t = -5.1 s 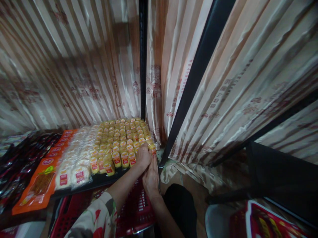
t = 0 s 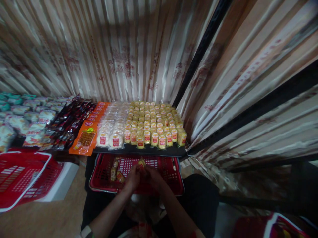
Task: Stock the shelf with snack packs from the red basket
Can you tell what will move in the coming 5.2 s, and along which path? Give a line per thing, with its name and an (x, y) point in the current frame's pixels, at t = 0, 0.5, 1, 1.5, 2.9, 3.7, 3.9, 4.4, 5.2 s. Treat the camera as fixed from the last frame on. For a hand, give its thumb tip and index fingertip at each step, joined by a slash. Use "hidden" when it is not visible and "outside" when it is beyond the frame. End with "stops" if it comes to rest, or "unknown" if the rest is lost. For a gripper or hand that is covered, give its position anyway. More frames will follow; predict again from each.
yellow snack pack with red label: (142, 166) (147, 169) (153, 173) (161, 165) (179, 146) (176, 141) stops
left hand: (137, 172)/(141, 165) (140, 172)/(142, 164) (148, 176)/(151, 168) (161, 173)/(159, 170) (171, 153)/(174, 146) stops
right hand: (143, 167)/(141, 168) (151, 166)/(149, 169) (154, 167)/(156, 170) (163, 163)/(165, 156) (179, 151)/(184, 147) (176, 145)/(176, 145) (175, 145)/(175, 145) (175, 149)/(178, 142) (175, 153)/(179, 144)

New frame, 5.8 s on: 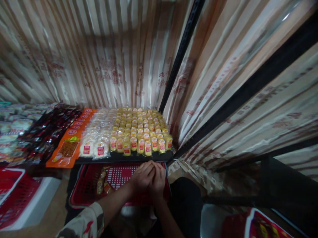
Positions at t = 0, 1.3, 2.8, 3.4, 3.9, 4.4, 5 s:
yellow snack pack with red label: (108, 188) hidden (119, 175) (129, 183) (142, 177) (155, 163) (159, 152)

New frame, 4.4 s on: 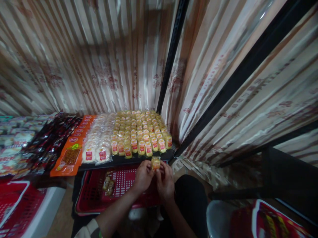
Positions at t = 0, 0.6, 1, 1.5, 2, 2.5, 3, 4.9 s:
yellow snack pack with red label: (156, 163) (159, 152) (158, 151) stops
left hand: (153, 169)/(154, 167) (155, 158)/(156, 153) (155, 156)/(156, 151) (155, 156)/(157, 150) (155, 158)/(160, 154) (155, 159)/(160, 155) (154, 162)/(160, 161) unknown
right hand: (159, 169)/(160, 162) (161, 163)/(161, 154) (160, 162)/(159, 152) (157, 162)/(156, 152) (157, 163)/(157, 152) (156, 164)/(157, 154) (155, 169)/(156, 160) unknown

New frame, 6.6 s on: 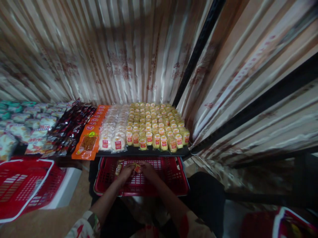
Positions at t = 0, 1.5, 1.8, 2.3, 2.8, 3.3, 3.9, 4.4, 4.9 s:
yellow snack pack with red label: (137, 168) (150, 170) (152, 162) (154, 148) (152, 146) (151, 146) (151, 145) stops
left hand: (136, 164)/(137, 168) (146, 174)/(145, 169) (146, 167)/(145, 160) (149, 162)/(152, 153) (147, 161)/(150, 150) (146, 160)/(149, 149) (149, 162)/(153, 151) (150, 160)/(152, 148) (152, 158)/(152, 147)
right hand: (139, 168)/(137, 165) (152, 170)/(152, 167) (154, 162)/(153, 157) (154, 147)/(152, 142) (151, 143)/(151, 139) (152, 142)/(150, 137) (161, 148)/(157, 141) (160, 152)/(155, 143) (161, 153)/(155, 144)

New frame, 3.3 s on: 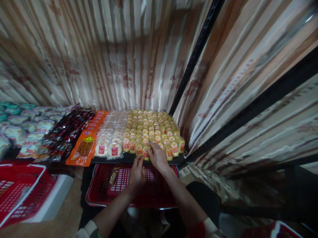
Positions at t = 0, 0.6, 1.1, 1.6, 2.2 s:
right hand: (148, 149)/(146, 144) (156, 156)/(153, 148) (155, 160)/(151, 150) (156, 160)/(151, 151) (154, 146)/(152, 139)

